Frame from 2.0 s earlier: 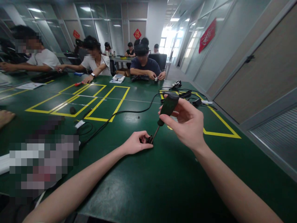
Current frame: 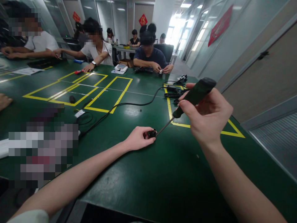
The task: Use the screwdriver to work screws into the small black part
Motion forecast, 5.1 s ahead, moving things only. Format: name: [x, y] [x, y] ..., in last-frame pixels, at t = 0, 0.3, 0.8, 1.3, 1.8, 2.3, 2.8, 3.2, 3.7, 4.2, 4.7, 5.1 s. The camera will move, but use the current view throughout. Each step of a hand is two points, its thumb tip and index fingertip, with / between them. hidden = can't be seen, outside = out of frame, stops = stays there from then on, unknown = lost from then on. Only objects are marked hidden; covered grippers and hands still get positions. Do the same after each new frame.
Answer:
green and black screwdriver: [185, 104] [185, 106] [185, 106] [183, 108] [178, 111] [179, 110] [178, 111] [178, 107] [178, 108] [175, 105] [176, 106] [174, 105]
right hand: [176, 99]/[185, 90] [177, 99]/[183, 90] [176, 101]/[182, 91] [171, 105]/[179, 92] [164, 112]/[172, 94] [165, 113]/[180, 84] [164, 113]/[181, 85] [167, 111]/[199, 72] [174, 108]/[184, 77] [168, 108]/[182, 76] [165, 111]/[185, 74] [168, 109]/[181, 74]

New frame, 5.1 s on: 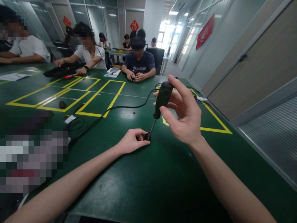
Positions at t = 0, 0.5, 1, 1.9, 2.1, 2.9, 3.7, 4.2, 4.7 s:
green and black screwdriver: [161, 106] [161, 106] [163, 107] [163, 107] [164, 108] [173, 105] [183, 102] [188, 102] [189, 103]
small black part: [144, 137] [145, 137] [144, 137] [144, 137] [144, 137] [145, 137] [112, 110] [92, 110] [93, 109]
left hand: [150, 143]/[149, 139] [150, 143]/[149, 139] [150, 143]/[149, 139] [150, 143]/[149, 139] [150, 143]/[149, 138] [150, 143]/[150, 139] [117, 113]/[115, 110] [97, 112]/[94, 112] [99, 112]/[91, 105]
right hand: [156, 110]/[164, 77] [151, 113]/[165, 78] [153, 112]/[168, 76] [155, 112]/[169, 72] [154, 112]/[170, 73] [163, 107]/[182, 73] [171, 104]/[201, 63] [176, 102]/[202, 64] [178, 101]/[202, 66]

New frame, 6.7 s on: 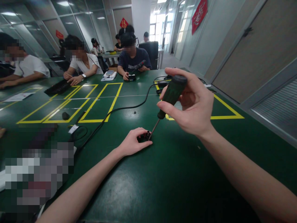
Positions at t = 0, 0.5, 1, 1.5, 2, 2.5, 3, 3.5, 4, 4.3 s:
green and black screwdriver: [167, 103] [165, 106] [164, 106] [162, 105] [160, 104] [159, 102] [160, 101] [162, 101] [164, 100] [169, 98]
left hand: [153, 143]/[152, 137] [152, 142]/[151, 139] [152, 142]/[151, 140] [152, 142]/[151, 141] [152, 142]/[150, 142] [152, 142]/[149, 142] [152, 141]/[149, 143] [152, 141]/[150, 141] stops
right hand: [155, 107]/[161, 72] [151, 109]/[157, 75] [151, 112]/[159, 73] [151, 112]/[154, 75] [152, 110]/[154, 76] [152, 108]/[153, 72] [156, 106]/[157, 64] [156, 105]/[156, 64] [156, 104]/[162, 62] [158, 101]/[171, 58]

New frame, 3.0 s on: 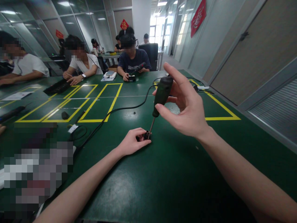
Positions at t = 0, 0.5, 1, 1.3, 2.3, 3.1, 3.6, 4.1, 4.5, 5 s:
green and black screwdriver: [160, 102] [161, 102] [164, 101] [168, 99] [162, 105] [160, 104] [164, 102] [169, 101] [169, 103] [165, 104]
left hand: [151, 141]/[148, 143] [151, 141]/[149, 141] [152, 142]/[150, 139] [151, 143]/[149, 140] [151, 142]/[150, 139] [151, 141]/[150, 139] [152, 141]/[150, 138] [148, 144]/[151, 138] [153, 144]/[150, 135] [152, 144]/[149, 137]
right hand: [156, 106]/[157, 67] [155, 106]/[156, 67] [156, 105]/[162, 65] [158, 102]/[170, 61] [153, 110]/[157, 72] [153, 111]/[155, 77] [157, 106]/[163, 68] [162, 104]/[167, 68] [161, 105]/[168, 68] [156, 109]/[163, 71]

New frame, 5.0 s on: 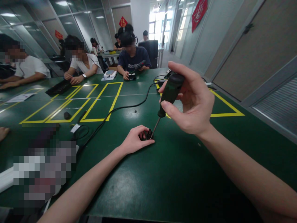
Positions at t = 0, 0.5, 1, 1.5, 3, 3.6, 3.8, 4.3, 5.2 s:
green and black screwdriver: [167, 101] [163, 103] [160, 102] [163, 100] [162, 100] [162, 100] [162, 101] [167, 101] [166, 103]
right hand: [157, 106]/[163, 67] [154, 109]/[157, 72] [153, 107]/[155, 71] [155, 106]/[156, 67] [153, 106]/[154, 69] [157, 106]/[155, 62] [153, 108]/[153, 69] [156, 105]/[151, 77] [156, 104]/[155, 75]

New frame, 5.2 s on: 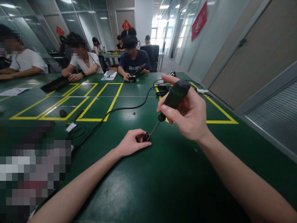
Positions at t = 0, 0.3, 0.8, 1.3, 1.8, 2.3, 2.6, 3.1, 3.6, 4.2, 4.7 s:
green and black screwdriver: [168, 107] [164, 107] [164, 105] [163, 108] [165, 108] [163, 107] [162, 106] [161, 104] [163, 104] [161, 105] [168, 102]
right hand: [158, 108]/[158, 79] [152, 113]/[163, 85] [156, 110]/[164, 75] [158, 110]/[162, 85] [162, 112]/[162, 85] [158, 110]/[160, 74] [154, 111]/[161, 69] [156, 111]/[157, 73] [158, 111]/[160, 71] [154, 111]/[159, 73] [161, 107]/[170, 67]

